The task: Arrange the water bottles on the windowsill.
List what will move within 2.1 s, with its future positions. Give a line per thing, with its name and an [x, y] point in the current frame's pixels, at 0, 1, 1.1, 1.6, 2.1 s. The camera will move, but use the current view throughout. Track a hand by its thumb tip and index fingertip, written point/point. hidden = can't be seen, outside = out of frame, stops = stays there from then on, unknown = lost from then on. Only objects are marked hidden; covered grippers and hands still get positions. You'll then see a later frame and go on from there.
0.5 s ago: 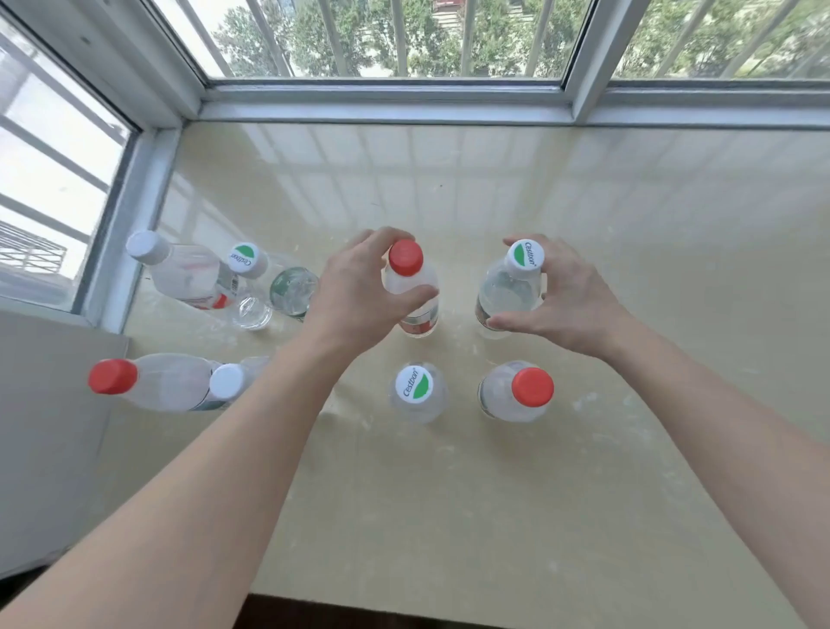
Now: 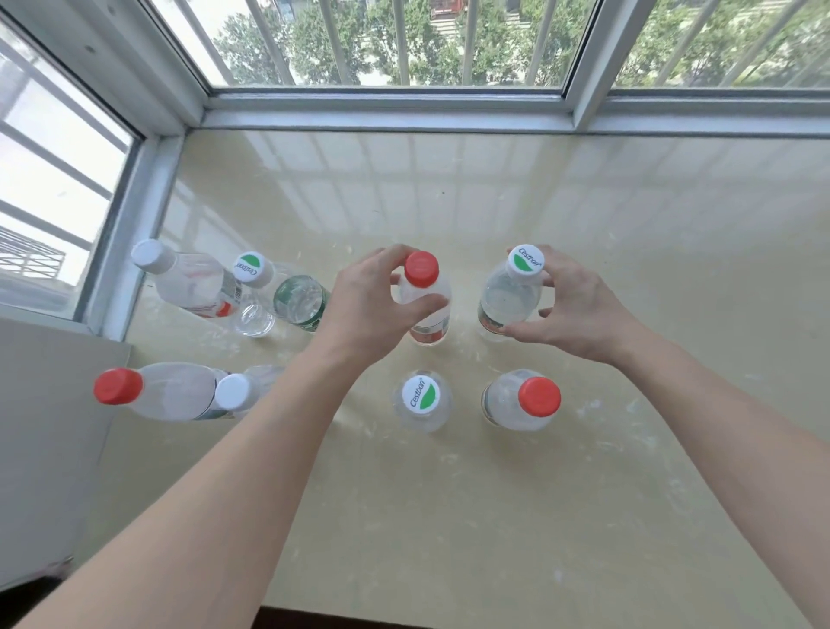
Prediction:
clear bottle with white and green cap: [510, 296] [509, 301] [511, 301] [525, 306] [524, 307]
left hand: [444, 301]/[429, 268] [446, 300]/[429, 267] [447, 299]/[431, 269] [456, 299]/[437, 273] [452, 299]/[423, 250]

